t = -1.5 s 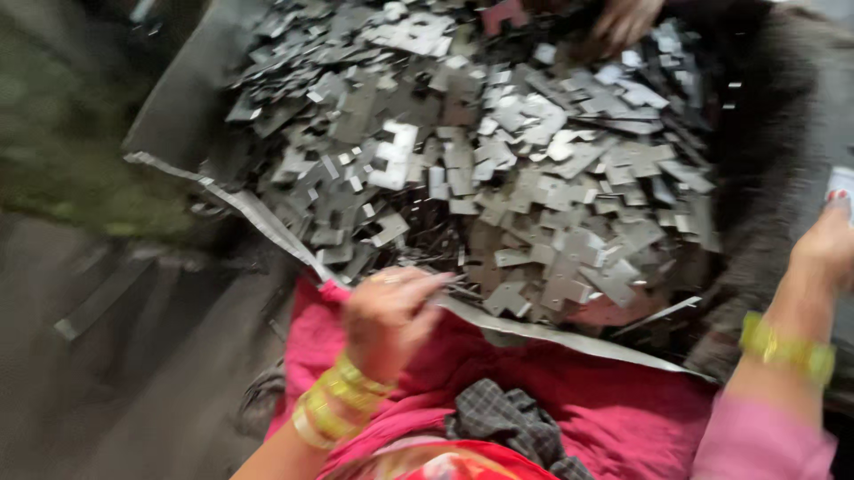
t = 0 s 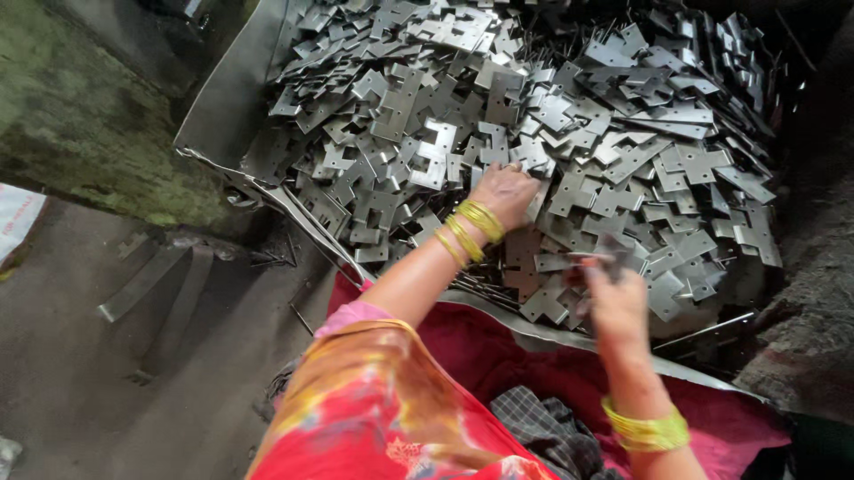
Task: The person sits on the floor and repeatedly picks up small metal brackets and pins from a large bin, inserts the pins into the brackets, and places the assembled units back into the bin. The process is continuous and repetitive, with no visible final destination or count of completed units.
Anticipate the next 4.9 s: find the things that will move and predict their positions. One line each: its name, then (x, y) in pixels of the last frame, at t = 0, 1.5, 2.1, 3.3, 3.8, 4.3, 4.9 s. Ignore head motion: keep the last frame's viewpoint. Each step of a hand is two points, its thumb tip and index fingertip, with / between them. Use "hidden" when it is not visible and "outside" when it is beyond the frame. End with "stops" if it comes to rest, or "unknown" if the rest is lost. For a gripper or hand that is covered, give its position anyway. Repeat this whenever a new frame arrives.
notched metal hinge plate: (614, 256) (543, 292) (524, 273) (537, 291) hidden hidden hidden
notched metal hinge plate: (534, 197) (444, 267) (496, 306) (522, 306) hidden hidden hidden
steel hinge pin: (587, 255) (524, 299) hidden hidden hidden hidden hidden
notched metal hinge plate: hidden hidden hidden hidden (492, 243) (690, 305) (590, 315)
steel hinge pin: hidden hidden hidden hidden hidden (652, 275) (573, 316)
notched metal hinge plate: hidden hidden hidden hidden hidden (485, 173) (554, 179)
left hand: (530, 212)/(529, 197) (443, 268)/(434, 255) (504, 312)/(495, 294) (502, 349)/(517, 328) (403, 288)/(401, 277) (495, 219)/(496, 220) (549, 194)/(554, 180)
right hand: (589, 258)/(582, 254) (535, 272)/(531, 256) (513, 278)/(518, 260) (550, 269)/(533, 256) (483, 244)/(486, 243) (715, 280)/(694, 270) (593, 293)/(586, 279)

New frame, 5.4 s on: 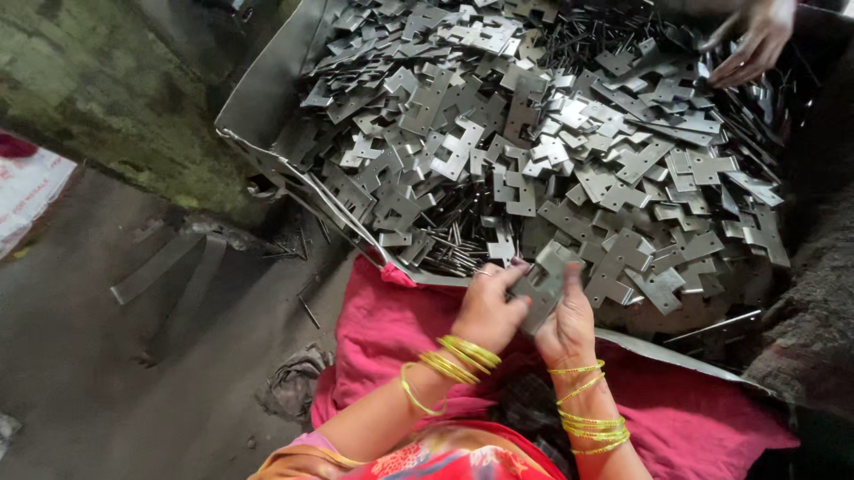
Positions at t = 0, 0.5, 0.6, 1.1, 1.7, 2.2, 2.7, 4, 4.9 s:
notched metal hinge plate: (558, 271) (563, 293) (576, 286) (852, 254) hidden hidden hidden hidden hidden
notched metal hinge plate: (534, 296) (551, 308) (568, 293) (844, 259) hidden hidden hidden hidden hidden
notched metal hinge plate: hidden hidden hidden (539, 197) (504, 227) (775, 258) (591, 313) (530, 302) outside
steel hinge pin: hidden hidden hidden hidden hidden (692, 255) (569, 320) hidden hidden
notched metal hinge plate: hidden hidden hidden hidden hidden hidden (547, 212) (516, 307) outside
left hand: (524, 299)/(521, 261) (539, 284)/(557, 266) (544, 252)/(552, 232) (515, 219)/(532, 207) (432, 295)/(438, 279) (540, 209)/(546, 202) (541, 234)/(553, 216) (508, 301)/(516, 288) (497, 224)/(508, 216)
right hand: (571, 271)/(554, 256) (572, 308)/(570, 278) (613, 303)/(605, 282) (808, 261)/(829, 268) (524, 233)/(526, 231) (710, 250)/(710, 251) (597, 292)/(590, 280) (532, 300)/(541, 274) outside

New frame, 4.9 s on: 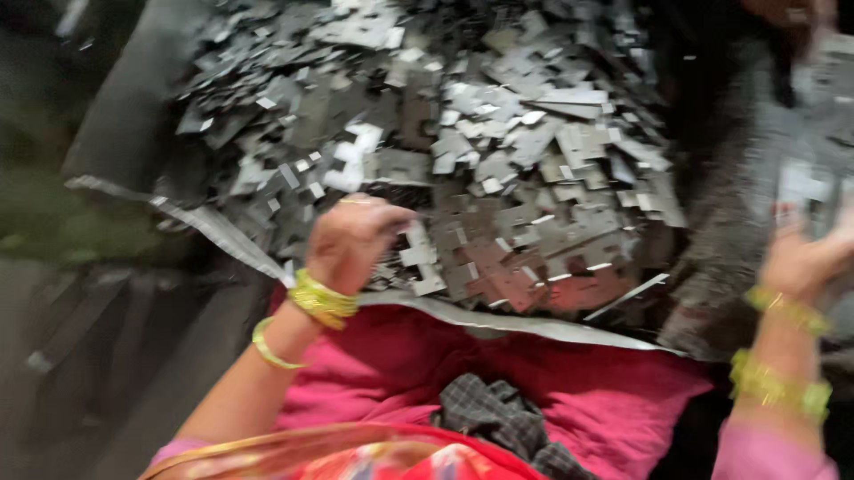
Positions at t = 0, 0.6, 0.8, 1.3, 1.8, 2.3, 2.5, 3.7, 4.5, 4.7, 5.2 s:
notched metal hinge plate: hidden hidden (411, 203) (411, 200) (705, 254) (496, 259) (512, 268) (741, 209) hidden hidden hidden
steel hinge pin: hidden hidden hidden hidden (629, 295) (478, 275) hidden hidden hidden hidden hidden
notched metal hinge plate: hidden hidden hidden hidden (490, 222) (442, 242) (484, 265) (720, 214) hidden hidden hidden
notched metal hinge plate: hidden hidden hidden hidden hidden hidden hidden (368, 130) (386, 251) (466, 173) (466, 180)
left hand: (398, 228)/(408, 219) (275, 289)/(278, 276) (279, 305)/(284, 295) (371, 182)/(376, 173) (491, 213)/(486, 210) (444, 219)/(444, 195) (497, 233)/(503, 212) (388, 158)/(388, 144) (361, 279)/(356, 249) (318, 257)/(310, 233) (379, 186)/(383, 160)
right hand: (777, 213)/outside (453, 194)/(445, 186) (431, 207)/(430, 208) (428, 205)/(429, 204) (687, 243)/(673, 245) (486, 260)/(479, 252) (529, 250)/(510, 243) (726, 244)/(771, 248) (404, 266)/(387, 254) (464, 182)/(448, 175) (459, 187)/(458, 186)

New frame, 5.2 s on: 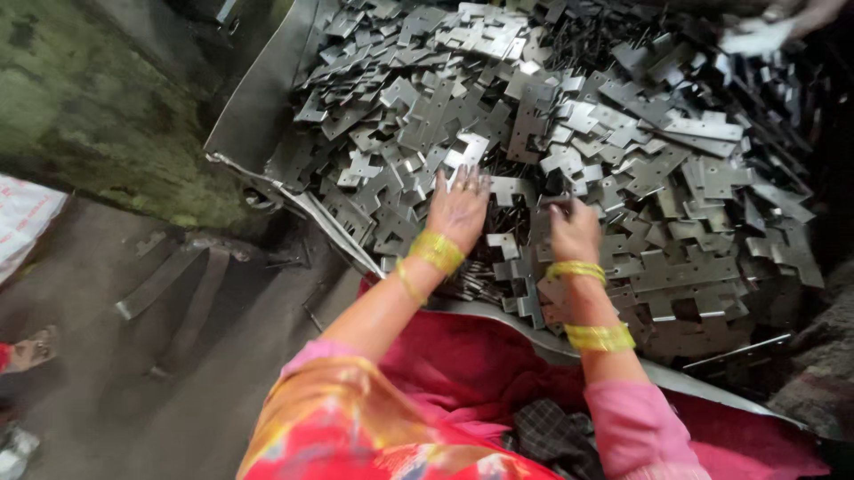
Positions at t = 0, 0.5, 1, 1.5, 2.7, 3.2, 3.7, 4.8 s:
notched metal hinge plate: (558, 203) (598, 206) (653, 210) (622, 317) (582, 290) (553, 317) outside hidden
steel hinge pin: hidden hidden hidden (604, 315) (556, 284) hidden hidden hidden
notched metal hinge plate: hidden hidden hidden (526, 223) (516, 280) (543, 328) outside hidden
notched metal hinge plate: hidden hidden hidden hidden hidden hidden (488, 240) (657, 209)
left hand: (475, 198)/(483, 174) (376, 237)/(373, 240) (452, 249)/(437, 226) (527, 221)/(519, 214) (545, 316)/(528, 291) (499, 291)/(490, 263) (474, 256)/(468, 233) (540, 255)/(544, 240)
right hand: (550, 209)/(548, 207) (504, 228)/(507, 227) (639, 198)/(640, 197) (629, 294)/(614, 282) (563, 290)/(555, 274) (594, 332)/(595, 319) (836, 290)/outside (638, 214)/(648, 214)

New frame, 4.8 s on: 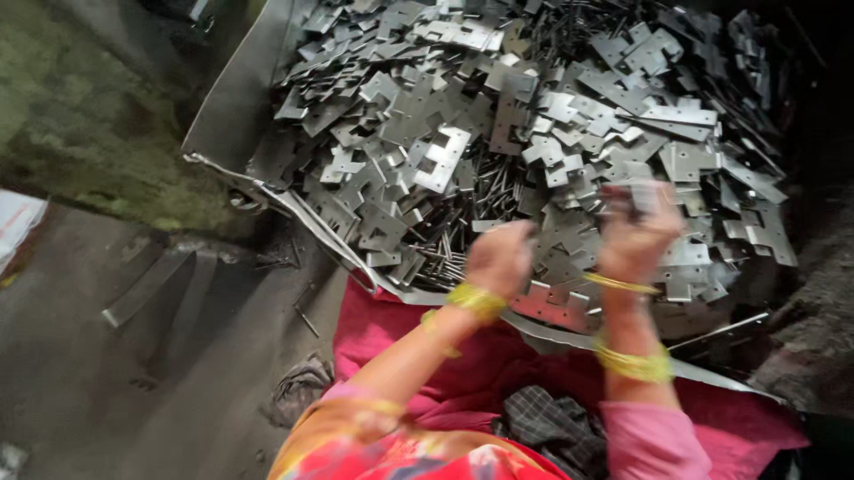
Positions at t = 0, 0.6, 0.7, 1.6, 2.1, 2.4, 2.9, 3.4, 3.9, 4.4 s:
notched metal hinge plate: (635, 189) (581, 297) (565, 291) (523, 288) outside outside hidden hidden hidden hidden
notched metal hinge plate: hidden (481, 216) (453, 248) (513, 301) (829, 260) outside hidden hidden hidden hidden
shiny notched hinge plate: (442, 159) (442, 159) (442, 159) (442, 159) (442, 159) (511, 193) (534, 203) (672, 204) (551, 296) (521, 268)
notched metal hinge plate: hidden hidden hidden hidden hidden hidden hidden (503, 264) (488, 272) (496, 299)
steel hinge pin: hidden hidden hidden hidden hidden hidden hidden (622, 206) (536, 292) hidden
left hand: (524, 240)/(528, 226) (473, 224)/(471, 210) (443, 240)/(440, 220) (513, 307)/(512, 294) (433, 184)/(439, 169) (495, 224)/(498, 217) (463, 328)/(465, 300) (491, 267)/(485, 241) (502, 253)/(502, 230) (490, 286)/(478, 265)
right hand: (617, 195)/(627, 195) (579, 276)/(574, 265) (557, 273)/(555, 261) (543, 284)/(572, 254) (829, 294)/outside (830, 264)/(827, 263) (516, 203)/(521, 204) (639, 192)/(650, 191) (546, 269)/(532, 263) (513, 261)/(500, 255)

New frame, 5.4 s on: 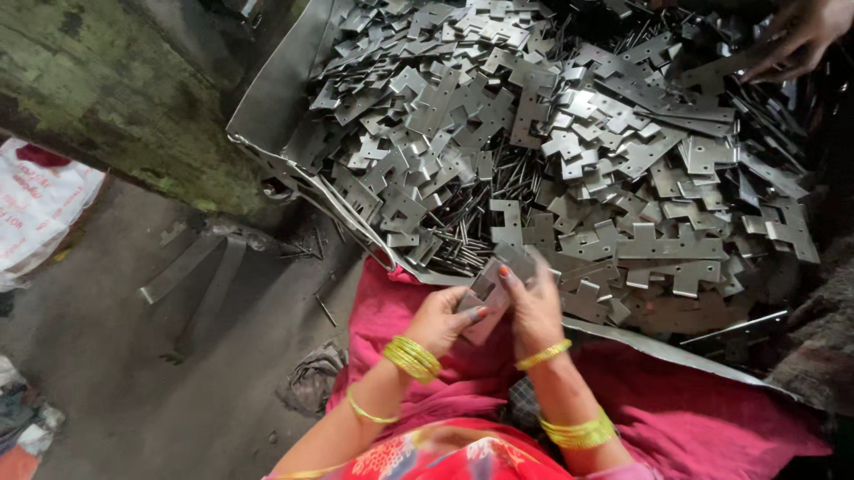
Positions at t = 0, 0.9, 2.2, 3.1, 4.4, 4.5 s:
shiny notched hinge plate: (510, 273) (848, 237) hidden hidden hidden hidden
notched metal hinge plate: (483, 307) (834, 241) hidden hidden hidden hidden
notched metal hinge plate: hidden (504, 237) (616, 313) (561, 263) hidden hidden
notched metal hinge plate: hidden hidden hidden hidden (456, 196) (504, 230)
left hand: (490, 311)/(497, 300) (498, 236)/(477, 221) (511, 240)/(498, 220) (547, 341)/(566, 254) (427, 198)/(425, 185) (470, 236)/(482, 220)
right hand: (509, 268)/(520, 243) (831, 234)/(835, 224) (630, 285)/(622, 278) (563, 260)/(554, 252) unknown

